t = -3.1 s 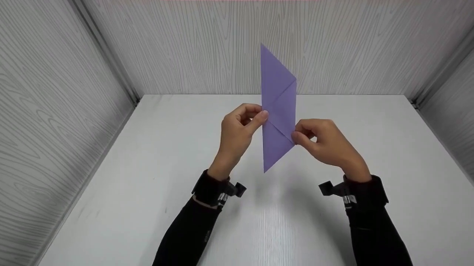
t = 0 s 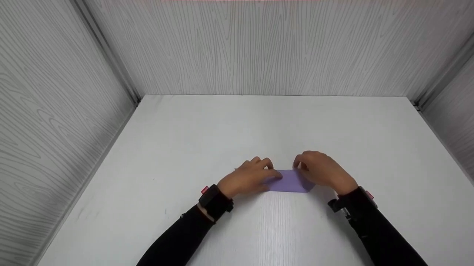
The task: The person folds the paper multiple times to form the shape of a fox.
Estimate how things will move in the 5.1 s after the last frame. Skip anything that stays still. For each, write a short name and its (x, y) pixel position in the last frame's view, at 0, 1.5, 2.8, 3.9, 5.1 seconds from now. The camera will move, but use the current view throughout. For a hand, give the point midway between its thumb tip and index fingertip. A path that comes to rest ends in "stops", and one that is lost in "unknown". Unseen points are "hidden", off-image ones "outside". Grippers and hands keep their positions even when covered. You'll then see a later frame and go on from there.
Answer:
left hand: (271, 179) (270, 178) (272, 189) (272, 188) (271, 184)
right hand: (295, 165) (292, 178) (285, 171) (282, 171) (288, 173)

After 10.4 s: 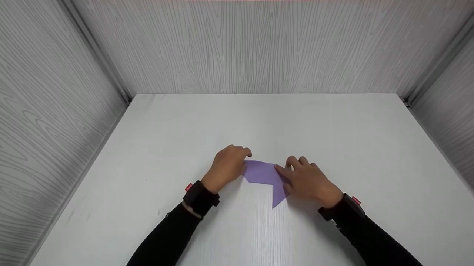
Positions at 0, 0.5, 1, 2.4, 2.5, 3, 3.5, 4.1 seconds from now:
purple origami paper: (269, 176) (272, 178) (276, 181) (276, 184) (277, 185) (277, 185) (277, 186) (271, 186)
left hand: (244, 156) (256, 169) (263, 179) (267, 182) (266, 182) (267, 183) (269, 184) (260, 164)

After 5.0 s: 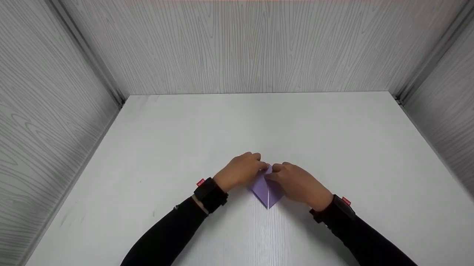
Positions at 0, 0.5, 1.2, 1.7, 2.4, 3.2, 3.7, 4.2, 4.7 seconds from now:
left hand: (259, 167) (255, 169) (250, 172) (245, 175) (239, 179) (235, 182) (235, 180) (235, 182) (238, 176)

